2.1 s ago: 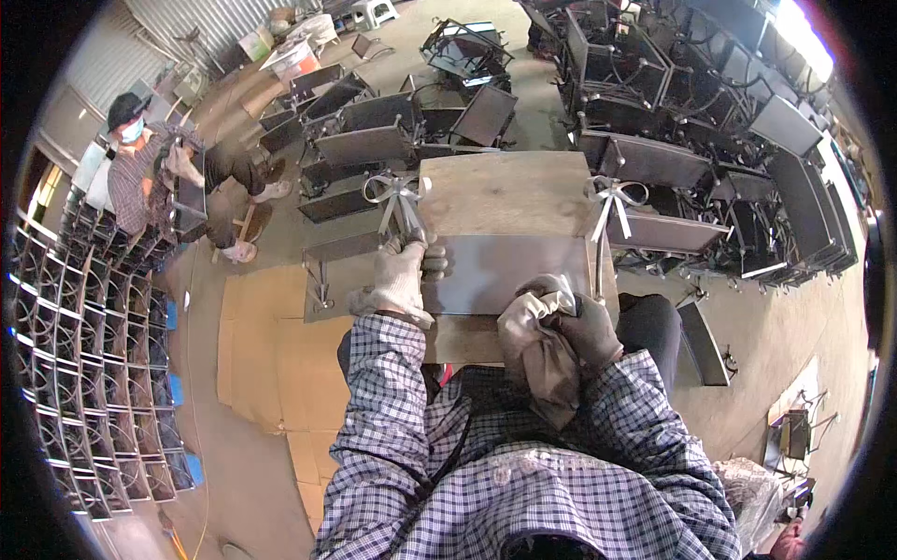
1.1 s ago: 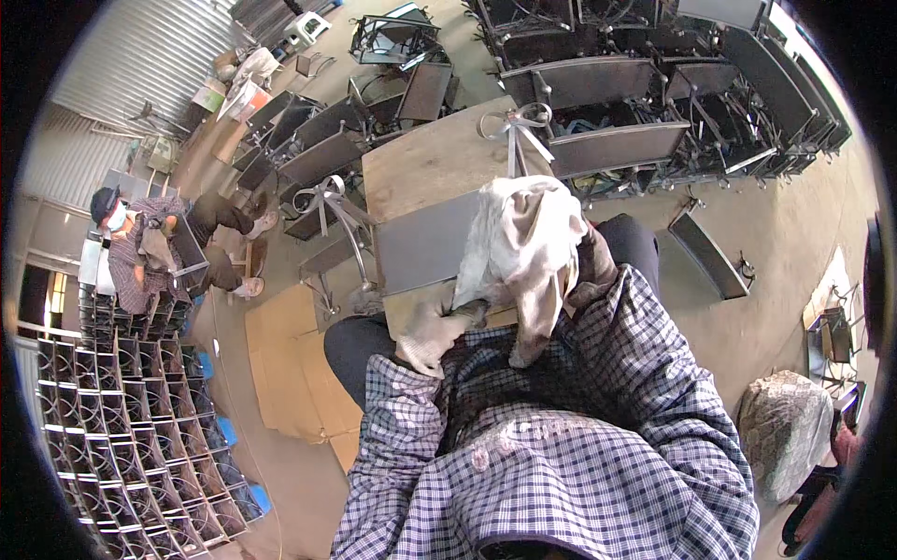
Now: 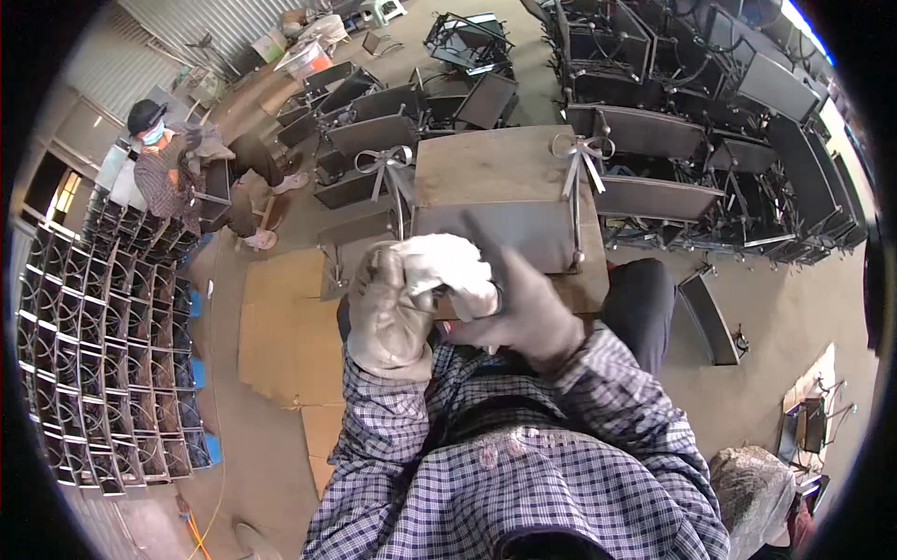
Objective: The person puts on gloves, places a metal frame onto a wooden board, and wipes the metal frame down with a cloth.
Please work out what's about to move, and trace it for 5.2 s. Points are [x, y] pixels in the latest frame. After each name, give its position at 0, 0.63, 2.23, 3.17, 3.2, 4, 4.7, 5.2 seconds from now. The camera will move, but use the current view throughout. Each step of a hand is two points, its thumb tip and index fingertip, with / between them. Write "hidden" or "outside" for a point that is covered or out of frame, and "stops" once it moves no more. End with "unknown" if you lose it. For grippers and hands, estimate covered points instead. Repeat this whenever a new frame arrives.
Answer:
stained white cloth: [446, 269] [443, 308] [479, 278] [496, 281] [496, 281] [423, 290] [464, 322] [487, 352]
left hand: [384, 263]/[388, 256] [331, 261]/[337, 255] [436, 289]/[443, 283] [413, 278]/[423, 267] [413, 278]/[423, 265] [374, 275]/[417, 255] [449, 312]/[450, 269] [462, 329]/[479, 308]
right hand: [467, 319]/[483, 228] [494, 323]/[479, 290] [556, 266]/[533, 269] [573, 218]/[562, 211] [571, 218]/[560, 212] [454, 386]/[420, 349] [514, 327]/[524, 253] [533, 280]/[515, 268]

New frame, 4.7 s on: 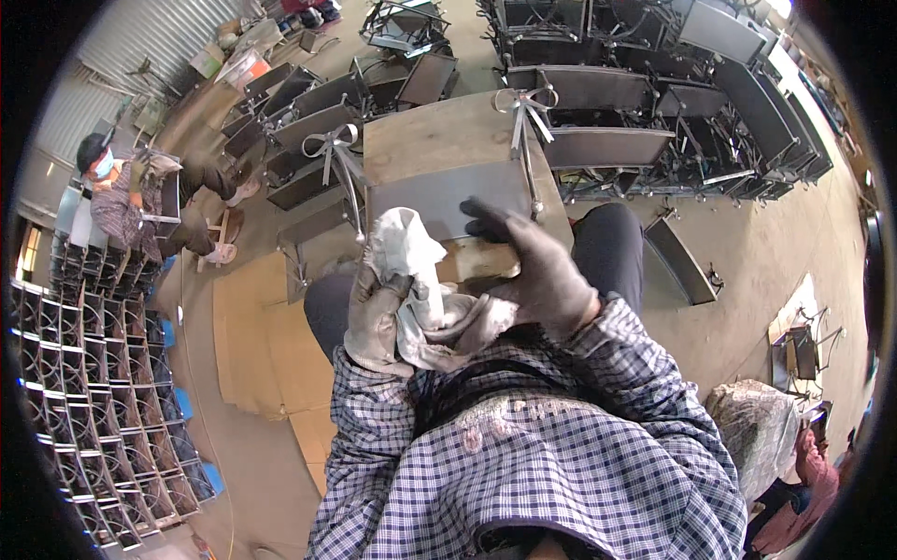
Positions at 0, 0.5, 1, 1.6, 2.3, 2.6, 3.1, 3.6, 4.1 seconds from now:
stained white cloth: [428, 287] [457, 313] [455, 298] [457, 233] [464, 268] stops
left hand: [411, 279]/[405, 236] [427, 295]/[441, 271] [453, 292]/[460, 280] [477, 273]/[468, 249] [457, 250]/[460, 233] stops
right hand: [479, 282]/[476, 204] [490, 232]/[470, 223] [456, 302]/[444, 272] [442, 175]/[427, 200] [474, 179]/[465, 199] stops

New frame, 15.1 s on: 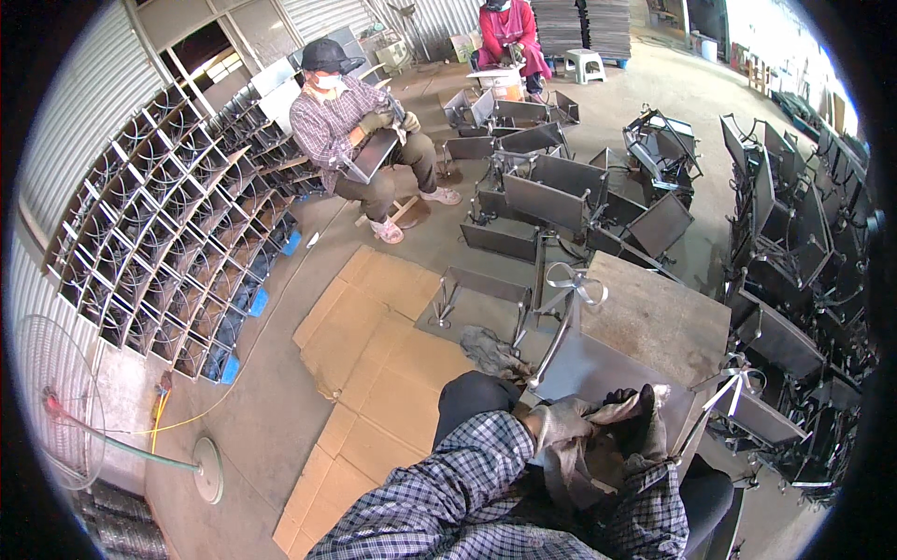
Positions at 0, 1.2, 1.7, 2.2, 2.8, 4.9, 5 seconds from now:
stained white cloth: [587, 449] [595, 451] [597, 458] [587, 448] [493, 413] [528, 403] [528, 402]
metal shelf frame with bow ornaments: [612, 378] [612, 378] [612, 378] [612, 378] [612, 378] [638, 411] [638, 411]
left hand: [595, 434]/[607, 421] [594, 427]/[602, 418] [575, 433]/[583, 421] [594, 425]/[608, 408] [493, 385]/[511, 365] [557, 401]/[566, 386] [559, 401]/[569, 385]
right hand: [654, 388]/[632, 392] [652, 387]/[632, 389] [648, 390]/[626, 392] [657, 399]/[637, 397] [648, 404]/[638, 392] [574, 391]/[595, 354] [574, 392]/[596, 355]

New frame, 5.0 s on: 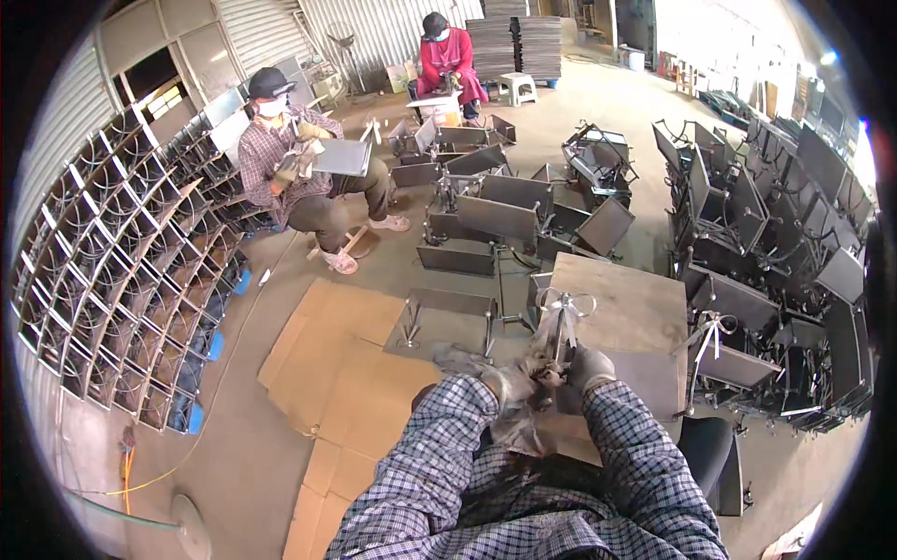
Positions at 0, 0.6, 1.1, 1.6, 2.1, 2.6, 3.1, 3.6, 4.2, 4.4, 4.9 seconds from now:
stained white cloth: [527, 395] [525, 413] [510, 415] [520, 416] [521, 421] [524, 420] [520, 424] [509, 422] [520, 418] [519, 417] [510, 414]
metal shelf frame with bow ornaments: [626, 382] [626, 394] [611, 381] [612, 386] [613, 385] [615, 384] [610, 387] stops
left hand: [557, 387]/[560, 373] [552, 394]/[557, 373] [514, 397]/[517, 392] [528, 402]/[534, 396] [533, 405]/[539, 391] [539, 397]/[549, 398] [532, 402]/[542, 389] [524, 403]/[526, 400] [537, 391]/[535, 389] [530, 395]/[530, 389] [517, 376]/[519, 382]
right hand: [563, 381]/[574, 346] [574, 365]/[583, 351] [598, 346]/[608, 324] [596, 354]/[607, 335] [599, 356]/[605, 338] [604, 358]/[604, 347] [595, 364]/[594, 354] [593, 359]/[593, 352] stops

